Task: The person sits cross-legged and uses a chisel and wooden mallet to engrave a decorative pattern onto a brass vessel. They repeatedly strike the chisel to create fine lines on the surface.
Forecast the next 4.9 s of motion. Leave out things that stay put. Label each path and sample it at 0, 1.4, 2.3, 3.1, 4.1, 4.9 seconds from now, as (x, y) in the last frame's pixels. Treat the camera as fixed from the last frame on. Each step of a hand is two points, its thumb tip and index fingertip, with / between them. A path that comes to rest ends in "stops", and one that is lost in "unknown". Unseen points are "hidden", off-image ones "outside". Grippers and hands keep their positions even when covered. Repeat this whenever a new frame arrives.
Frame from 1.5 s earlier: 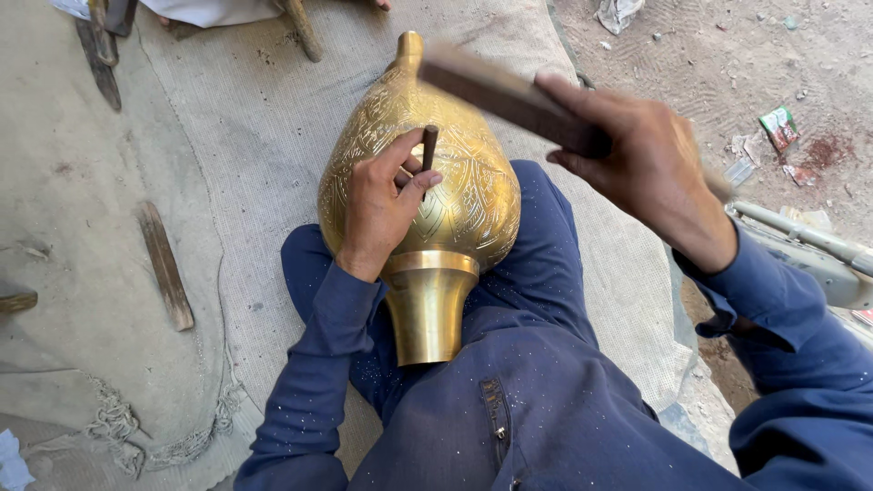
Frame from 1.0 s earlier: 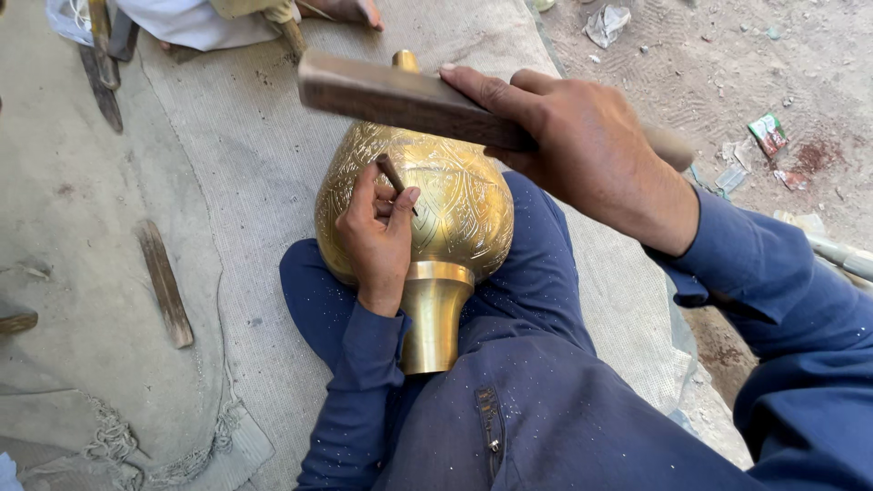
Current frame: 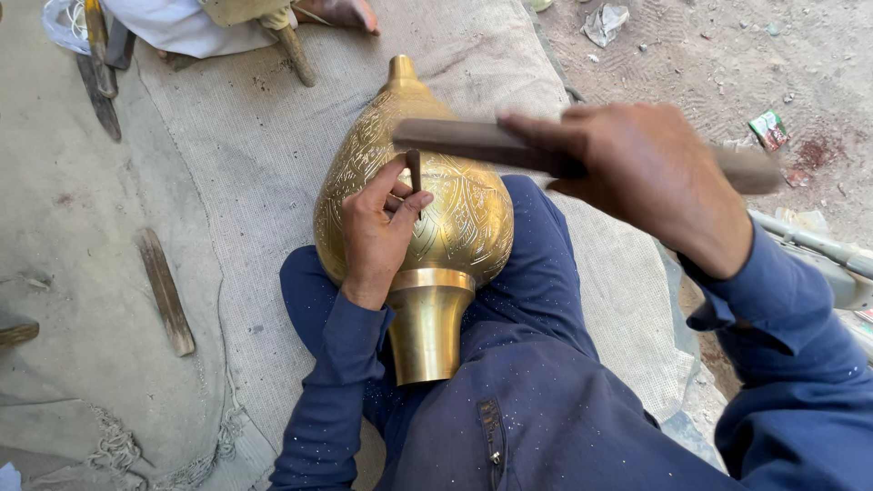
small dark metal chisel: (416, 181) (447, 161) (430, 156) (408, 159) (396, 164) (410, 153)
flat dark wooden mallet bar: (584, 153) (554, 240) (568, 124) (573, 119) (552, 71) (558, 128)
left hand: (431, 196)/(411, 156) (448, 182)/(463, 138) (442, 173)/(437, 126) (423, 169)/(406, 131) (413, 167)/(380, 128) (430, 161)/(416, 116)
right hand: (537, 181)/(504, 95) (531, 261)/(557, 203) (548, 171)/(551, 102) (541, 154)/(503, 87) (487, 117)/(432, 56) (537, 167)/(520, 94)

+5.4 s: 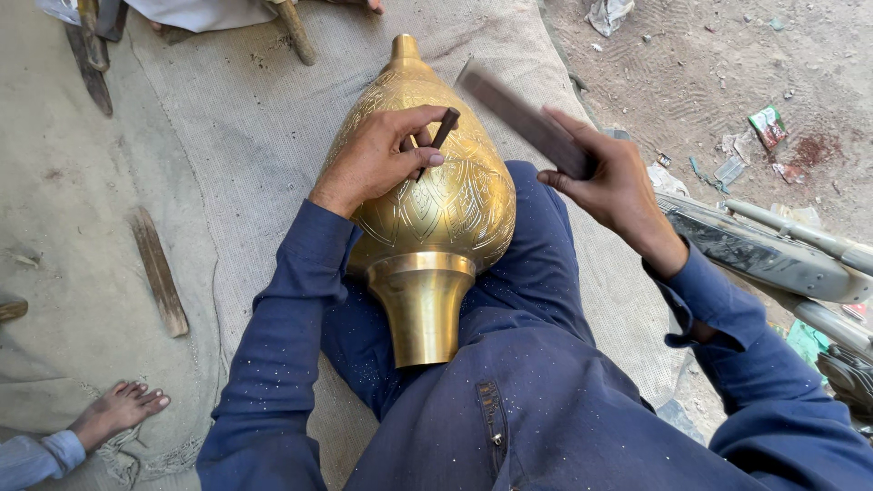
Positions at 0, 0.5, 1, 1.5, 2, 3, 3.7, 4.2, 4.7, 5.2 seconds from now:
small dark metal chisel: (436, 142) (430, 140) (399, 143) (390, 149) (401, 142) (449, 151) (442, 139) (430, 129) (404, 135) (387, 141)
flat dark wooden mallet bar: (559, 147) (568, 123) (498, 41) (484, 43) (510, 38) (570, 198) (578, 151) (575, 108) (578, 75) (497, 20)
left hand: (447, 158)/(458, 108) (442, 155)/(443, 104) (416, 153)/(391, 114) (407, 148)/(366, 120) (418, 148)/(388, 114) (452, 165)/(465, 115) (452, 155)/(468, 104) (443, 145)/(441, 96) (418, 141)/(398, 103) (405, 140)/(369, 117)
right hand: (538, 182)/(553, 108) (543, 163)/(549, 95) (508, 101)/(469, 24) (474, 86)/outside (506, 94)/(459, 25) (548, 228)/(559, 158) (538, 176)/(568, 104) (550, 142)/(549, 71) (524, 101)/(482, 44) (477, 75)/outside

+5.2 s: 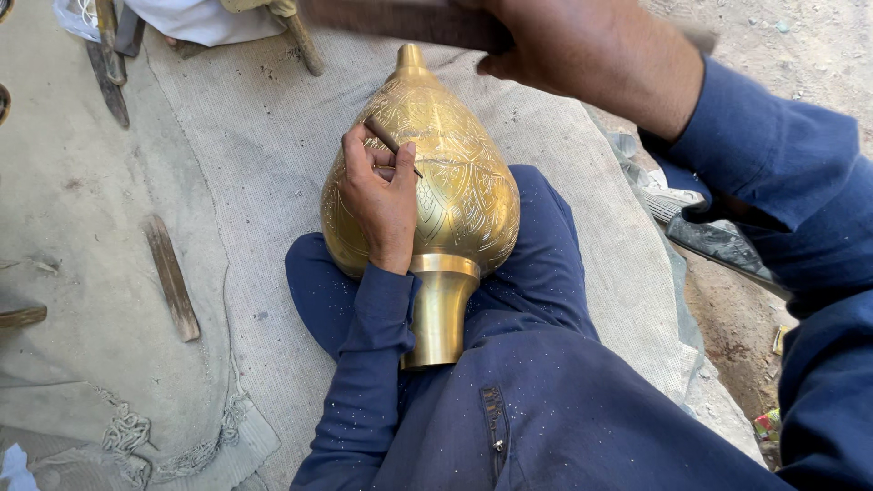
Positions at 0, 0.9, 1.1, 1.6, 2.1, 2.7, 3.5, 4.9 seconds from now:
small dark metal chisel: (393, 147) (426, 134) (436, 136) (416, 135) (427, 167) (435, 171) (437, 182) (440, 184)
flat dark wooden mallet bar: (498, 27) (557, 71) (569, 98) (593, 185) (553, 236) (563, 200) (586, 200) (571, 215)
left hand: (411, 146)/(375, 124) (440, 148)/(429, 108) (444, 154)/(439, 109) (429, 151)/(421, 103) (433, 186)/(437, 140) (439, 188)/(446, 138) (438, 201)/(452, 159) (442, 202)/(454, 160)
right hand: (479, 82)/(452, 9) (541, 121)/(524, 38) (547, 149)/(534, 70) (561, 223)/(577, 176) (535, 257)/(549, 190) (539, 228)/(547, 155) (547, 234)/(578, 160) (552, 237)/(586, 165)

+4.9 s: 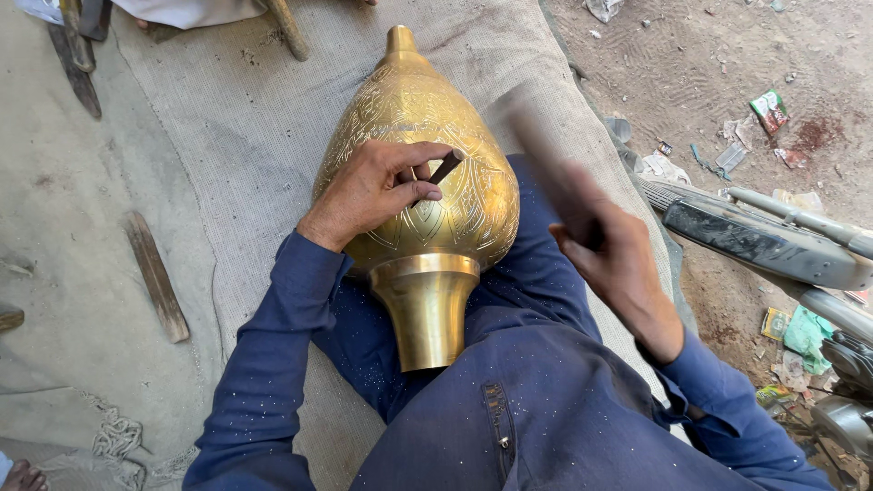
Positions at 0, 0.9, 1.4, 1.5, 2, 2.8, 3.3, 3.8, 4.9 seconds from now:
flat dark wooden mallet bar: (573, 207) (566, 226) (568, 200) (576, 186) (588, 205) (569, 228) (585, 184) (596, 200) (576, 208)
right hand: (553, 230)/(588, 156) (543, 243)/(552, 174) (549, 228)/(563, 148) (546, 228)/(569, 147) (552, 236)/(579, 163) (548, 252)/(565, 185) (552, 229)/(581, 150) (558, 238)/(588, 163) (541, 234)/(571, 159)

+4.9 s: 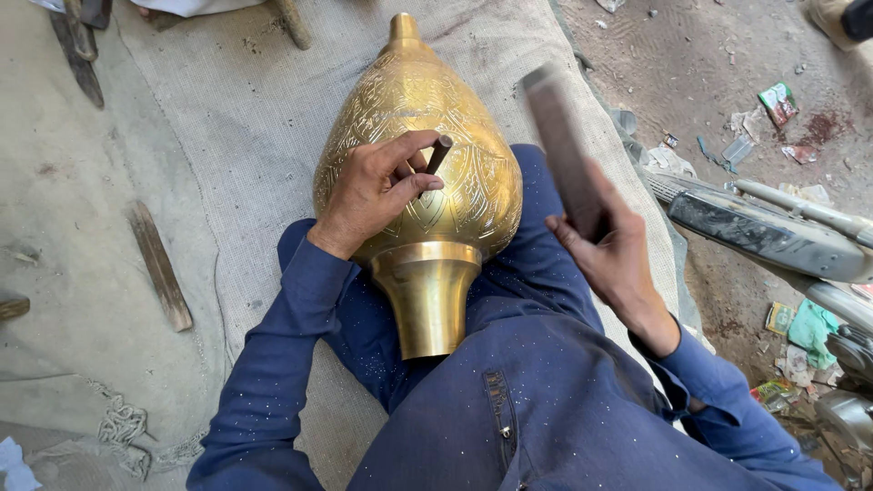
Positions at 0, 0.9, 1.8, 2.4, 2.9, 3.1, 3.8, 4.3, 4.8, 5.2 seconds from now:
small dark metal chisel: (431, 165) (438, 180) (433, 170) (438, 174) (432, 183) (436, 184) (428, 172) (435, 174) (438, 180) (438, 187)
flat dark wooden mallet bar: (578, 198) (573, 208) (577, 224) (590, 186) (590, 214) (586, 214) (567, 226) (603, 174) (586, 203) (578, 227)
left hand: (438, 184)/(439, 137) (439, 197)/(449, 149) (441, 190)/(440, 142) (443, 193)/(448, 145) (441, 201)/(444, 157) (441, 198)/(446, 155) (437, 191)/(437, 146) (443, 194)/(440, 146) (444, 198)/(447, 154) (443, 199)/(446, 158)
right hand: (543, 225)/(575, 148) (555, 233)/(567, 166) (550, 240)/(557, 170) (556, 226)/(587, 152) (552, 244)/(601, 162) (548, 251)/(592, 167) (552, 254)/(561, 179) (559, 228)/(597, 131) (547, 247)/(583, 152) (550, 257)/(578, 172)

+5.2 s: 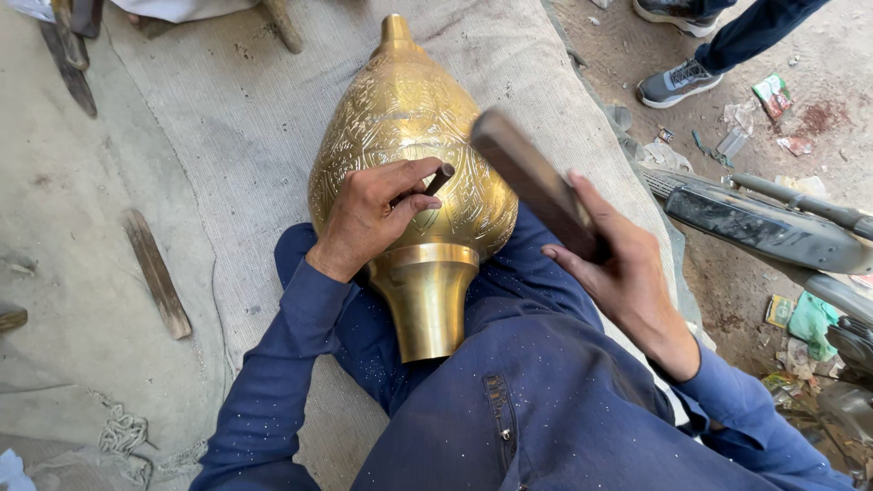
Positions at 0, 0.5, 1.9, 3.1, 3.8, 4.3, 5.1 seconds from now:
small dark metal chisel: (432, 188) (433, 196) (432, 192) (414, 187) (427, 185) (427, 194) (422, 207)
flat dark wooden mallet bar: (573, 225) (577, 231) (573, 221) (557, 238) (559, 205) (559, 212) (547, 236)
left hand: (438, 200)/(440, 159) (434, 208)/(445, 172) (439, 205)/(437, 166) (428, 197)/(420, 166) (437, 198)/(430, 157) (437, 206)/(432, 166) (433, 213)/(433, 184)
right hand: (546, 255)/(572, 170) (548, 266)/(577, 183) (545, 263)/(573, 175) (541, 260)/(551, 181) (531, 245)/(554, 138) (524, 253)/(552, 158) (531, 260)/(544, 185)

